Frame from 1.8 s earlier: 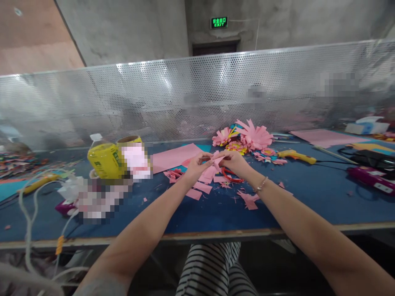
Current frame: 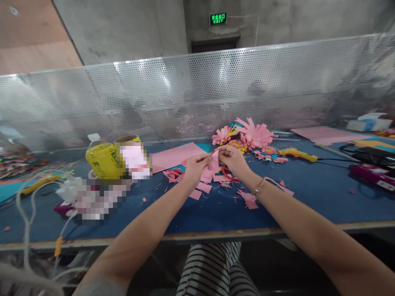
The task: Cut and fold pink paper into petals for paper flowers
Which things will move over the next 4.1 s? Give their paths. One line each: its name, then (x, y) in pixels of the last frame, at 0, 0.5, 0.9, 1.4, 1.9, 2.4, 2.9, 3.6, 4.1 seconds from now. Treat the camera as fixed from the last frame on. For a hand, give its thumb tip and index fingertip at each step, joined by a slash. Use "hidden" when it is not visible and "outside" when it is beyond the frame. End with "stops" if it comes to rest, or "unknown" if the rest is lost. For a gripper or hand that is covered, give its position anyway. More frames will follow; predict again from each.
small pink paper piece: (214, 160) (212, 160) (214, 159) (214, 161) (214, 162) (213, 164) (214, 161) (214, 149) (216, 150)
left hand: (212, 158)/(212, 154) (211, 156)/(212, 154) (211, 157)/(213, 155) (213, 158)/(213, 154) (213, 158)/(214, 157) (213, 158)/(214, 157) (213, 157)/(214, 157) (213, 160)/(215, 158) (210, 159)/(204, 159)
right hand: (217, 157)/(217, 152) (215, 154)/(215, 150) (219, 150)/(217, 152) (219, 151)/(217, 154) (220, 150)/(215, 153) (215, 155)/(215, 154) (222, 147)/(220, 150) (216, 153)/(220, 149) (217, 151)/(224, 148)

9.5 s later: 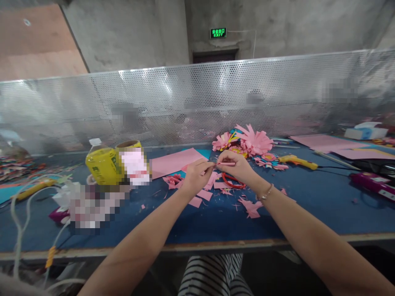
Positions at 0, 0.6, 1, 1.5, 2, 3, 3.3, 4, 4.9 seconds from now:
small pink paper piece: (221, 164) (218, 164) (218, 163) (217, 165) (216, 164) (215, 164) (216, 163) (215, 161) (212, 163)
left hand: (213, 167)/(217, 167) (212, 165)/(216, 165) (209, 165)/(214, 164) (212, 166)/(214, 165) (210, 167)/(214, 165) (209, 165)/(212, 164) (211, 164)/(212, 162) (208, 161)/(208, 161) (209, 161)/(208, 162)
right hand: (218, 166)/(218, 165) (216, 165)/(221, 166) (217, 163)/(217, 160) (216, 165)/(220, 166) (215, 167)/(215, 165) (216, 164)/(215, 163) (220, 160)/(220, 161) (218, 160)/(219, 159) (223, 162)/(215, 156)

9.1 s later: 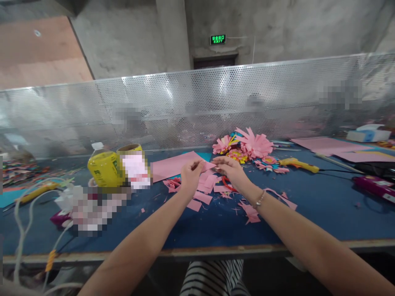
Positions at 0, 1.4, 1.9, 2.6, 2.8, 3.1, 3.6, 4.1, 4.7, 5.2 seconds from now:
small pink paper piece: (208, 166) (212, 165) (213, 165) (214, 165) (211, 165) (206, 166) (205, 165) (200, 164) stops
red and yellow handled scissors: (228, 184) (228, 184) (228, 184) (228, 184) (228, 184) (228, 184) (231, 179) (217, 174) stops
left hand: (204, 163)/(205, 162) (208, 164)/(209, 169) (210, 166)/(209, 169) (206, 163)/(208, 168) (208, 162)/(209, 168) (206, 163)/(202, 169) (203, 161)/(200, 167) (196, 158)/(195, 167) stops
right hand: (217, 165)/(214, 161) (217, 164)/(217, 164) (218, 165)/(216, 164) (219, 163)/(220, 165) (215, 168)/(214, 171) (223, 173)/(222, 169) (230, 177)/(233, 177) (211, 175)/(213, 177) (206, 174)/(214, 182) (207, 176)/(217, 183)

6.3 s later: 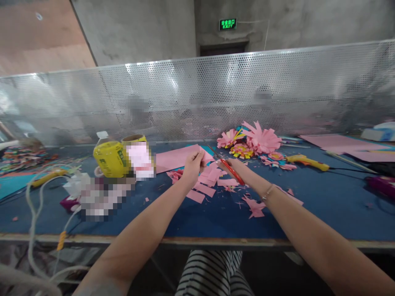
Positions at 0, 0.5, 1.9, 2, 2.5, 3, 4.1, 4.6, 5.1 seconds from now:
small pink paper piece: (207, 156) (210, 158) (212, 163) (212, 163) (211, 162) (211, 164) (213, 164) (216, 167) (214, 160)
red and yellow handled scissors: (227, 167) (234, 169) (250, 171) (250, 171) (250, 171) (250, 171) (250, 171) (250, 171) hidden
left hand: (205, 151)/(202, 161) (206, 157)/(210, 156) (213, 157)/(214, 161) (213, 157)/(213, 162) (213, 159)/(211, 164) unknown
right hand: (217, 164)/(224, 171) (228, 163)/(226, 160) (220, 162)/(215, 162) (220, 163)/(216, 163) (221, 165)/(215, 163) (216, 161)/(215, 162) (216, 165)/(217, 165) (219, 163)/(218, 166) (220, 166)/(216, 161)

